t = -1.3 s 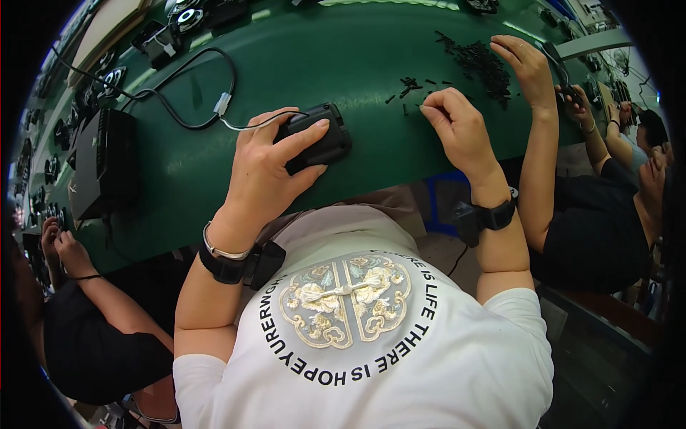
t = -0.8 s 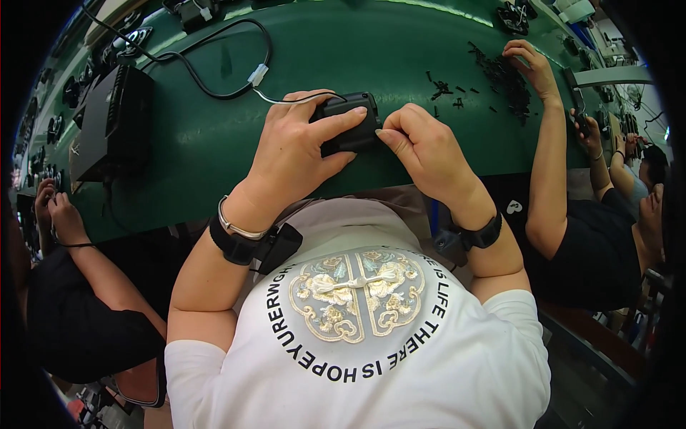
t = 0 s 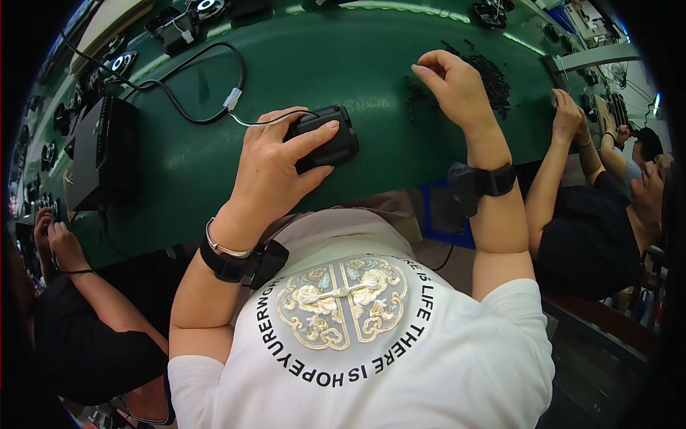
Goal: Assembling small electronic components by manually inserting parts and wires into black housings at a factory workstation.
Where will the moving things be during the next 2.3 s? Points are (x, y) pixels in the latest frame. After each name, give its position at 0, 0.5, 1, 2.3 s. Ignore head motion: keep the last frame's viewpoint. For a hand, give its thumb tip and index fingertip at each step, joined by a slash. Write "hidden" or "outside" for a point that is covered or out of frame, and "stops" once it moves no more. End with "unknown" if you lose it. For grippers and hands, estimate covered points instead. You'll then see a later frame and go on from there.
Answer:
small black screw: hidden (343, 139) (297, 176) hidden
left hand: (319, 170)/(335, 129) (313, 172)/(326, 133) (307, 171)/(322, 136) (308, 181)/(316, 146)
right hand: (413, 70)/(418, 66) (352, 127)/(360, 119) (309, 175)/(306, 170) (291, 130)/(289, 126)

